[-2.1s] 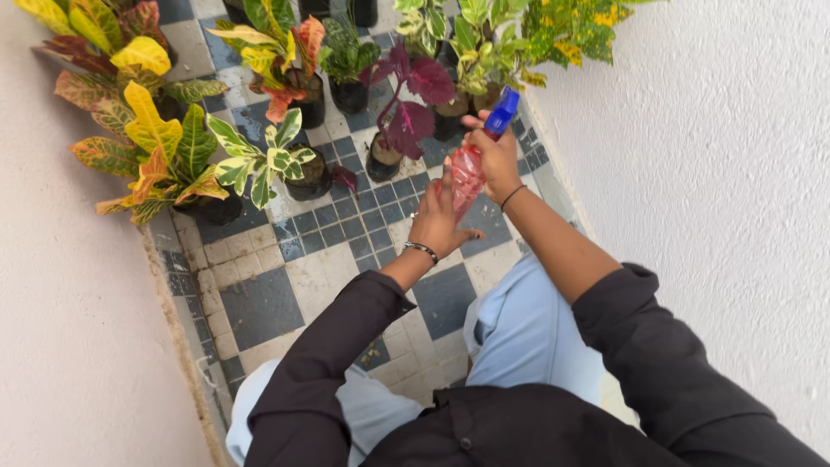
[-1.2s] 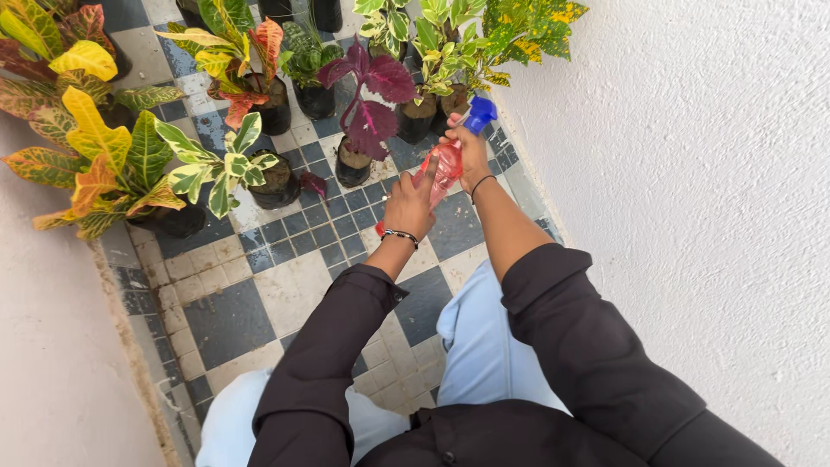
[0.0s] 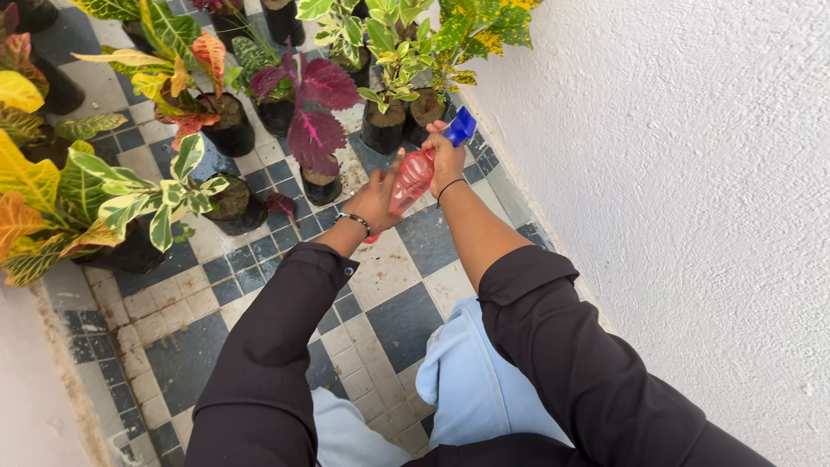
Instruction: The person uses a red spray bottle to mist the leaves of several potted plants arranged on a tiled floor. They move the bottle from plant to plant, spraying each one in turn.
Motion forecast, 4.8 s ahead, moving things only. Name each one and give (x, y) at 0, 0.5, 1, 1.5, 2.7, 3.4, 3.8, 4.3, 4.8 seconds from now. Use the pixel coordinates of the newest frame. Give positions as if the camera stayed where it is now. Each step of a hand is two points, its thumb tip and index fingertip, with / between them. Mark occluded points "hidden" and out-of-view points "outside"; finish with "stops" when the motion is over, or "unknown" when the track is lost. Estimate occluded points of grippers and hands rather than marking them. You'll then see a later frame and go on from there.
red spray bottle with blue nozzle: (414, 178) (451, 158) (455, 164) (435, 206) (367, 265) (345, 279) (338, 267) (331, 267) (307, 263)
left hand: (398, 223)/(399, 156) (475, 161)/(448, 81) (475, 140)/(462, 87) (460, 142)/(418, 126) (389, 207)/(360, 184) (322, 223)/(326, 205) (314, 213)/(316, 197) (306, 211)/(314, 203) (306, 196)/(298, 177)
right hand: (428, 143)/(435, 124) (457, 90)/(456, 95) (463, 111)/(466, 107) (433, 150)/(439, 157) (367, 213)/(375, 218) (307, 223)/(324, 213) (304, 211)/(319, 197) (301, 209)/(313, 198) (288, 191)/(308, 181)

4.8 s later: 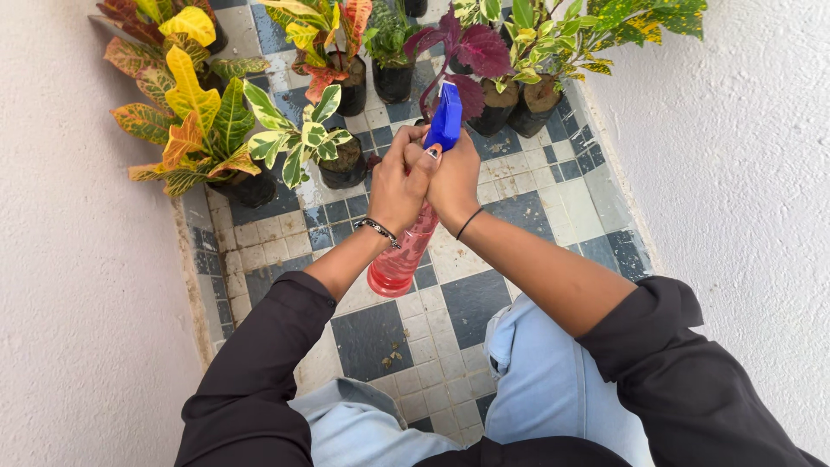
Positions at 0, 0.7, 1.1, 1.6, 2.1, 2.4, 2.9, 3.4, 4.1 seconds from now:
red spray bottle with blue nozzle: (416, 218) (392, 251) (359, 266) (345, 265) (317, 235) (299, 224) (278, 183) (336, 108) (371, 130)
left hand: (436, 152)/(425, 133) (391, 198)/(381, 172) (335, 214)/(336, 199) (334, 203)/(327, 189) (289, 170)/(261, 171) (258, 157)/(236, 160) (252, 124)/(223, 108) (331, 41)/(309, 10) (365, 56)/(352, 47)
right hand: (412, 145)/(430, 139) (371, 192)/(393, 166) (330, 208)/(338, 192) (325, 208)/(332, 199) (283, 193)/(288, 184) (258, 164)/(265, 166) (225, 139)/(229, 123) (297, 29)/(314, 18) (349, 61)/(367, 67)

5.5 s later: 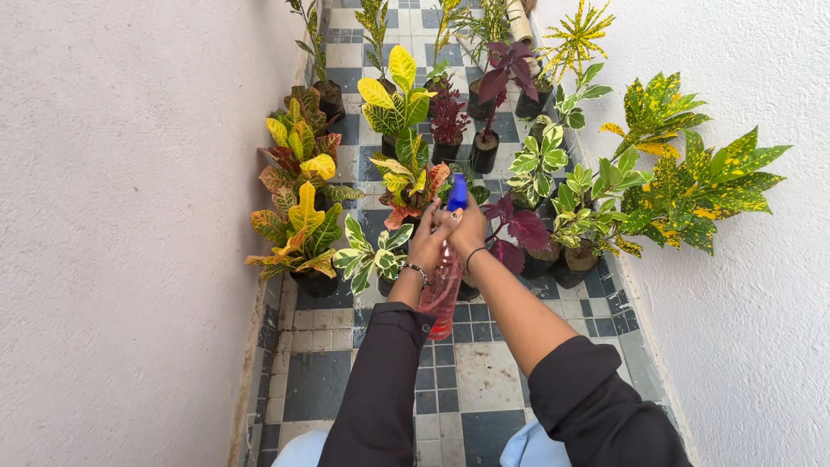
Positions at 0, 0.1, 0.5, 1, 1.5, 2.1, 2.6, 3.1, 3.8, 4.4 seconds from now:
red spray bottle with blue nozzle: (446, 270) (446, 265) (441, 262) (441, 260) (451, 226) (492, 172) (495, 188) (474, 194) (444, 201) (407, 207)
left hand: (453, 220)/(436, 200) (453, 240)/(440, 212) (455, 279)/(435, 251) (454, 275)/(437, 255) (471, 254)/(440, 222) (498, 205)/(472, 164) (497, 226)/(473, 181) (475, 233)/(449, 189) (451, 239)/(419, 196) (424, 240)/(379, 207)
right hand: (438, 214)/(454, 201) (449, 211)/(458, 201) (428, 222)/(453, 200) (441, 220)/(454, 208) (447, 181)/(462, 166) (501, 128)/(512, 124) (507, 147)/(515, 133) (480, 153)/(485, 145) (448, 163)/(452, 148) (401, 169)/(395, 150)

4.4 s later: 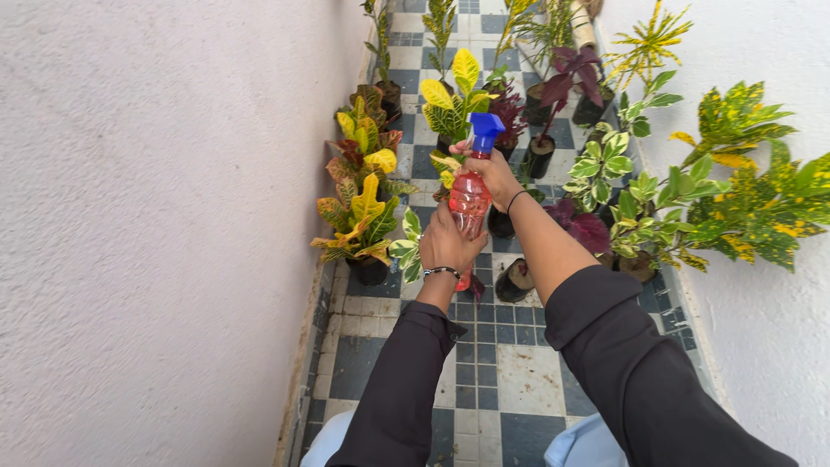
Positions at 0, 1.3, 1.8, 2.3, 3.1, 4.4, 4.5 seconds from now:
red spray bottle with blue nozzle: (469, 204) (398, 178) (418, 156) (417, 150) (454, 162) (561, 162) (562, 164)
left hand: (484, 237)/(442, 202) (406, 204)/(376, 186) (440, 201)/(393, 169) (428, 199)/(391, 162) (471, 203)/(438, 174) (562, 221)/(535, 160) (562, 223)/(536, 160)
right hand: (466, 167)/(461, 149) (395, 144)/(399, 144) (407, 118)/(403, 102) (413, 108)/(413, 106) (441, 119)/(446, 108) (559, 122)/(561, 111) (561, 125)/(562, 115)

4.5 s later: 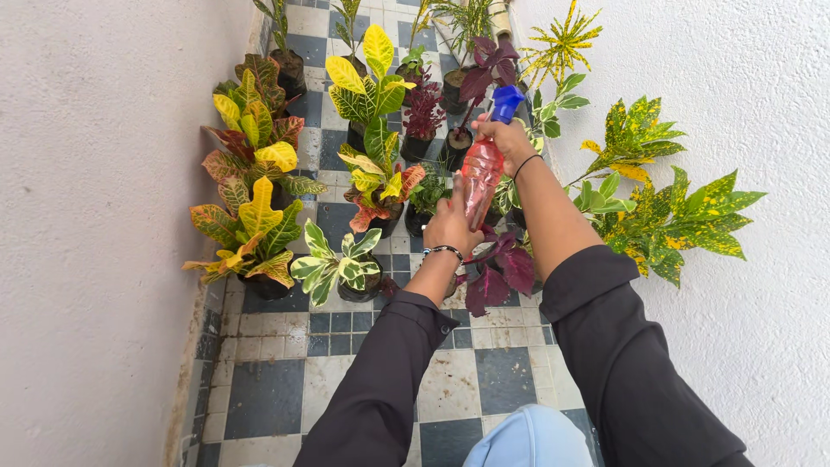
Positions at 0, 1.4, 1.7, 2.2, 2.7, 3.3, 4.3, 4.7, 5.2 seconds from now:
red spray bottle with blue nozzle: (480, 175) (483, 196) (491, 184) (523, 185) (563, 153) (591, 209) (564, 229) (563, 232) (555, 261)
left hand: (479, 241)/(454, 172) (462, 251)/(462, 188) (459, 239)/(468, 167) (482, 236)/(505, 166) (505, 213)/(538, 137) (604, 257)/(560, 194) (589, 266)/(546, 233) (586, 270)/(544, 240) (585, 292)/(528, 263)
right hand: (480, 131)/(480, 120) (500, 155)/(501, 152) (519, 139)/(525, 138) (555, 141)/(558, 143) (610, 100)/(627, 88) (610, 159)/(630, 149) (564, 188)/(577, 188) (561, 191)/(578, 187) (543, 220)/(561, 197)

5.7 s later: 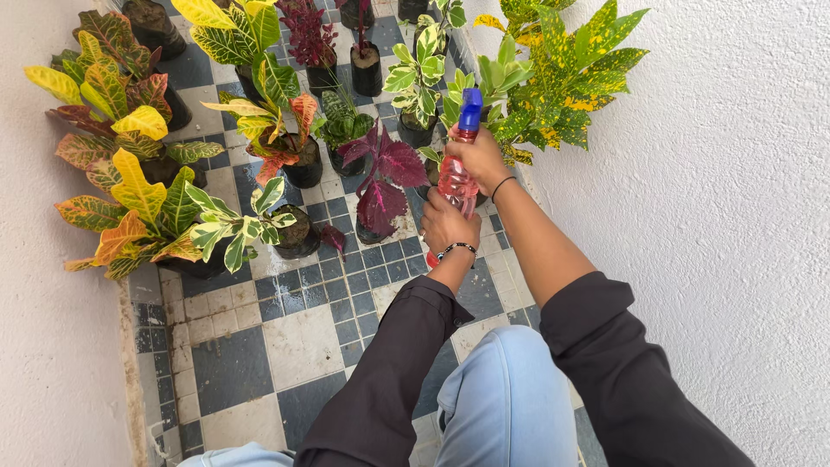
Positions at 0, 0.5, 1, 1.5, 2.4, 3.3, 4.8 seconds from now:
red spray bottle with blue nozzle: (455, 182) (460, 230) (475, 253) (458, 245) (431, 255) (335, 299) (316, 237)
left hand: (476, 217)/(431, 190) (496, 238)/(447, 237) (496, 267)/(458, 250) (482, 278)/(440, 255) (441, 292)/(410, 263) (337, 339)/(313, 306) (334, 269)/(296, 244)
right hand: (448, 149)/(453, 132) (433, 196)/(446, 174) (462, 208)/(480, 194) (445, 213)/(456, 199) (426, 221)/(427, 208) (334, 270)/(338, 253) (302, 202)/(306, 183)

